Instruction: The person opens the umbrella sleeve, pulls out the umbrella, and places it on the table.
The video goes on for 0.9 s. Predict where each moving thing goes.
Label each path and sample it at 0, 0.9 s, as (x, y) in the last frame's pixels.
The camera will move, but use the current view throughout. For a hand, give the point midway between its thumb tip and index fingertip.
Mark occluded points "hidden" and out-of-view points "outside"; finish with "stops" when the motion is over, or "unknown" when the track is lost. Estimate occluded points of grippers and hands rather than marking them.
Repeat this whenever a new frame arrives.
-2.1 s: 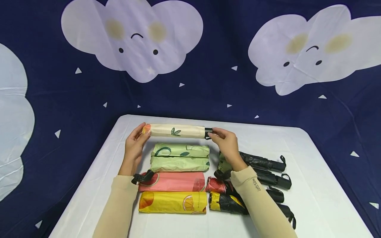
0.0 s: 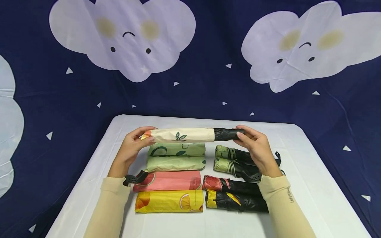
cream umbrella sleeve with peach print: (178, 136) (170, 129)
black folded umbrella with pink trim: (223, 135) (232, 131)
left hand: (155, 134) (145, 128)
right hand: (238, 131) (256, 128)

